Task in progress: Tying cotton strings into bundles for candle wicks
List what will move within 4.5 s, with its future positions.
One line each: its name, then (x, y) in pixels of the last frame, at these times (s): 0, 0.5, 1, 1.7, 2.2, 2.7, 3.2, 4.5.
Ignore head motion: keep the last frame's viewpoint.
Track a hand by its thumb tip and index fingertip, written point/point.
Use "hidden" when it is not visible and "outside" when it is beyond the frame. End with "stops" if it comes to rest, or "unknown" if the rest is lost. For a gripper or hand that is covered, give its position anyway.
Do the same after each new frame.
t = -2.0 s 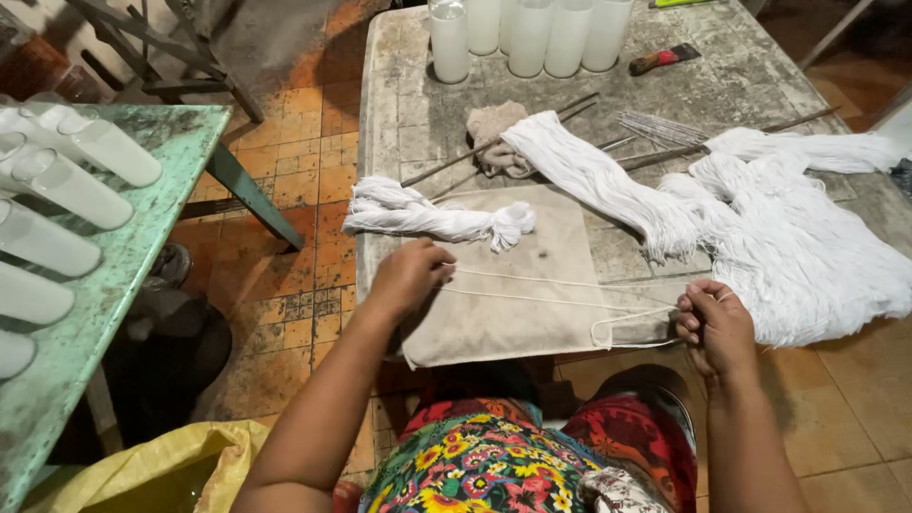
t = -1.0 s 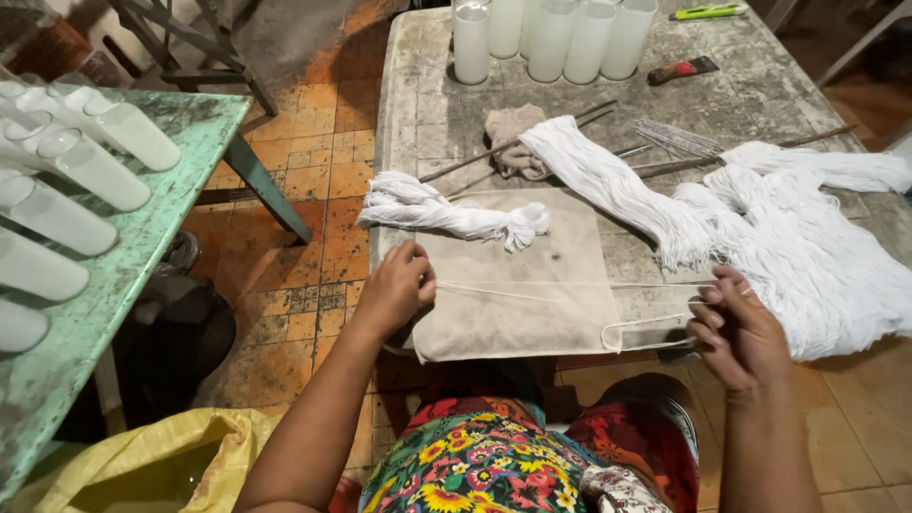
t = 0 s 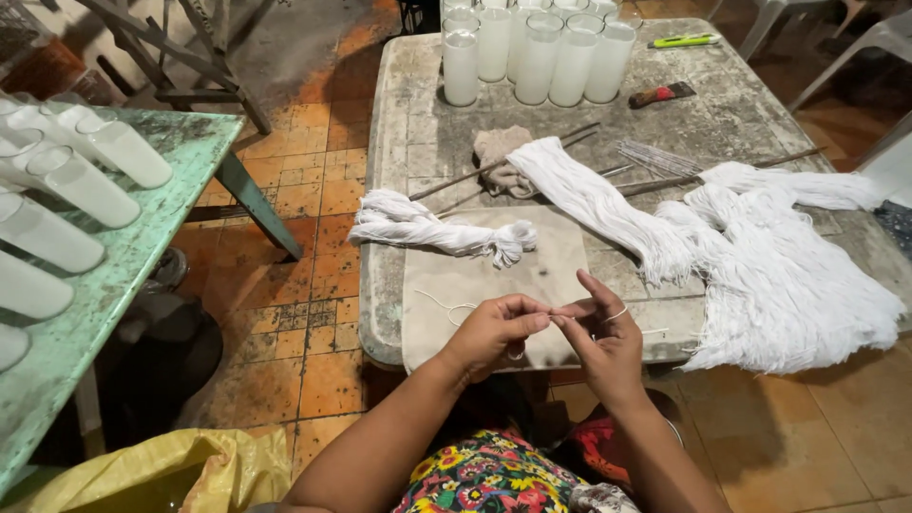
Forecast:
white cotton wick strings: (559, 313) (561, 323) (553, 307) (565, 311) (562, 329) (735, 307) (542, 238) (583, 276)
left hand: (550, 320)/(550, 315) (562, 341)/(559, 327) (545, 318)/(544, 311) (547, 307)/(548, 300) (561, 318)/(564, 310) (484, 286)/(490, 290) (496, 238)/(499, 232) (567, 255)/(590, 230)
right hand: (556, 317)/(582, 270) (546, 335)/(535, 318) (555, 303)/(552, 300) (596, 295)/(587, 315) (533, 384)/(537, 365) (902, 273)/(873, 301) (518, 249)/(518, 239) (567, 281)/(566, 274)

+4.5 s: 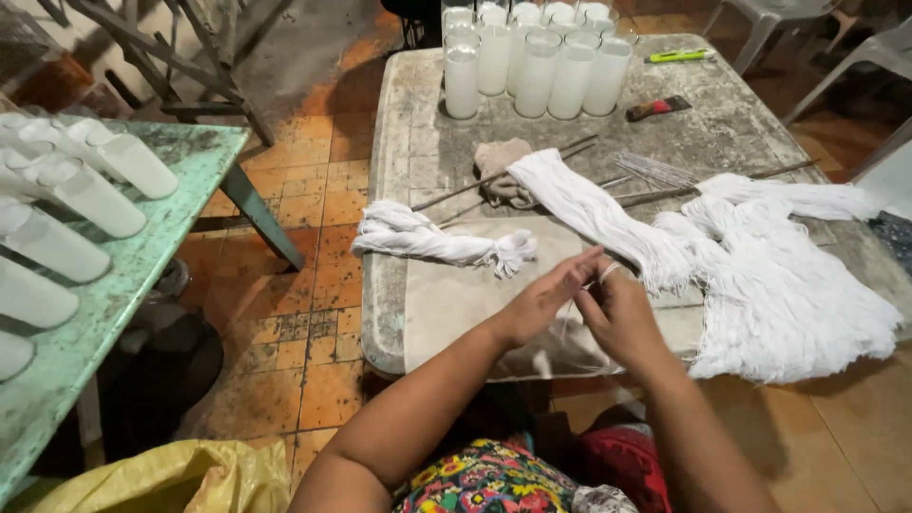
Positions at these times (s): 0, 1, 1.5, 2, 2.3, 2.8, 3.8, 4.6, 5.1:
white cotton wick strings: (591, 292) (578, 310) (580, 310) (577, 309) (589, 292) (546, 318) (544, 311) (562, 312) (578, 338)
left hand: (576, 271)/(597, 245) (432, 298)/(433, 293) (423, 289)/(420, 293) (423, 300)/(417, 299) (425, 296)/(418, 293) (547, 310)/(556, 292) (537, 305)/(532, 294) (544, 318)/(542, 309) (569, 344)/(569, 331)
right hand: (575, 296)/(574, 289) (657, 297)/(665, 286) (662, 298)/(670, 291) (666, 292)/(673, 291) (705, 294)/(728, 278) (543, 323)/(555, 285) (545, 315)/(541, 312) (585, 303)/(577, 316) (546, 368)/(557, 281)

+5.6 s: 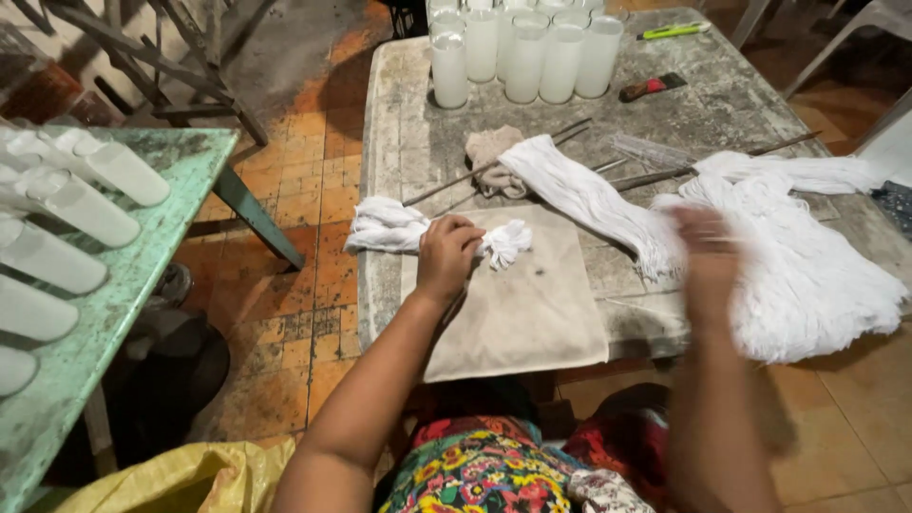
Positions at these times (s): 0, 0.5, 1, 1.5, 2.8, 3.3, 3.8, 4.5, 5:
white cotton wick strings: (684, 271) (623, 300) (596, 262) (779, 234) (615, 321) (617, 318) (609, 320) (619, 315) (557, 302)
left hand: (480, 241)/(484, 233) (486, 250)/(486, 246) (480, 249)/(485, 244) (488, 253)/(493, 241) (464, 288)/(462, 282) (426, 284)/(424, 287) (441, 299)/(438, 297) (443, 288)/(438, 285) (536, 302)/(539, 293)
right hand: (693, 233)/(676, 212) (517, 251)/(521, 242) (603, 228)/(598, 225) (785, 226)/(773, 223) (668, 295)/(672, 288) (692, 298)/(693, 285) (677, 301)/(678, 288) (678, 282)/(703, 271) (543, 302)/(561, 281)

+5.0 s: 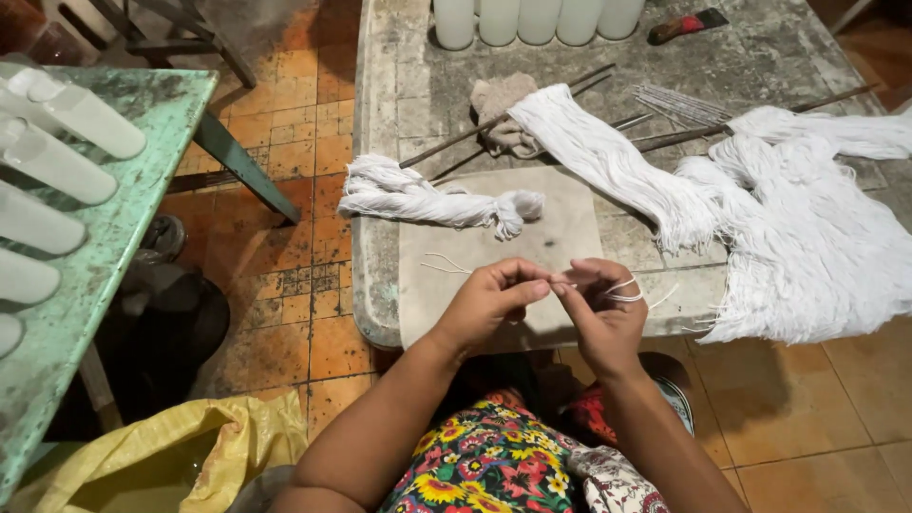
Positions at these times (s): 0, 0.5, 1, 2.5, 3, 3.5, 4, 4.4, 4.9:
white cotton wick strings: (570, 286) (553, 291) (553, 290) (567, 314) (709, 290) (645, 268) stops
left hand: (547, 286)/(550, 275) (547, 303)/(548, 290) (532, 286)/(532, 281) (547, 316)/(553, 311) (497, 242)/(501, 240) (509, 197)/(512, 186) (515, 202)/(514, 197) (514, 198)/(512, 197) (518, 198)/(519, 177)
right hand: (554, 285)/(575, 262) (532, 297)/(521, 294) (545, 285)/(546, 288) (566, 299)/(588, 215) (787, 240)/(760, 235) (550, 195)/(551, 196) (523, 212)/(525, 190) (521, 217)/(520, 202) (513, 229)/(514, 224)

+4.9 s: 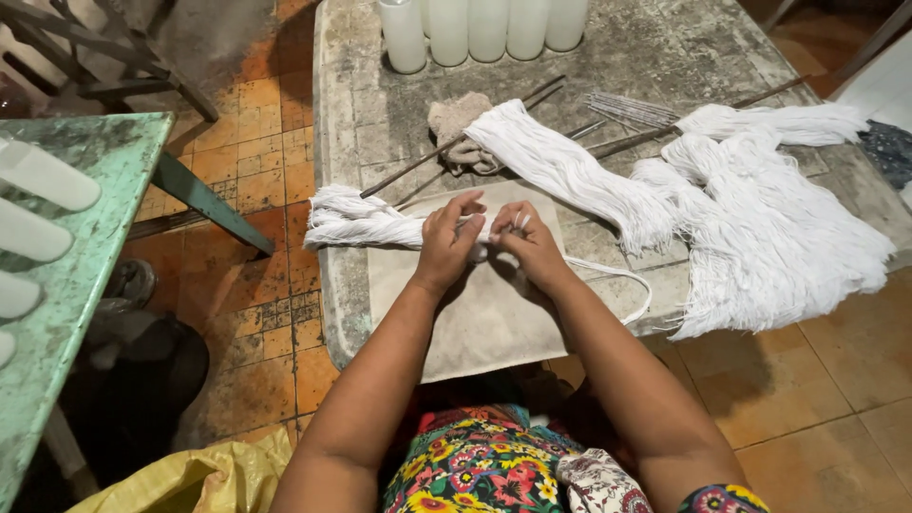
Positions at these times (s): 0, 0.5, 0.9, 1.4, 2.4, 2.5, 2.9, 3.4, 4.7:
white cotton wick strings: (613, 274) (694, 275) (628, 332) (578, 294) (554, 301) (553, 301) (582, 284) (519, 294) (521, 300)
left hand: (482, 215)/(481, 194) (476, 256)/(492, 208) (521, 251)/(517, 205) (442, 290)/(437, 296) (397, 290)/(394, 292) (399, 296)/(395, 296) (392, 301)/(387, 296) (490, 292)/(503, 287) (513, 306)/(511, 298)
right hand: (480, 247)/(481, 242) (822, 212)/(817, 207) (620, 316)/(620, 307) (634, 278)/(634, 274) (641, 282)/(650, 285) (641, 283)/(648, 286) (698, 287)/(714, 266) (525, 305)/(538, 261) (520, 293)/(521, 290)

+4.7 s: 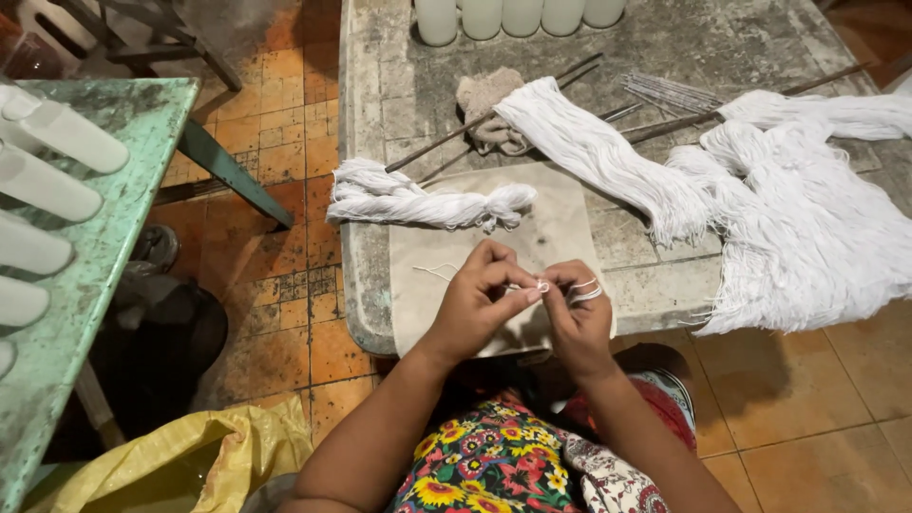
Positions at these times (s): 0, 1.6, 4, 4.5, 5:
white cotton wick strings: (544, 286) (709, 297) (658, 288) stops
white patterned cloth: (613, 475) (613, 475) hidden hidden (493, 457)
left hand: (537, 293)/(534, 284) (502, 339)/(509, 323) unknown
right hand: (544, 280)/(544, 276) outside (537, 224)/(544, 192) stops

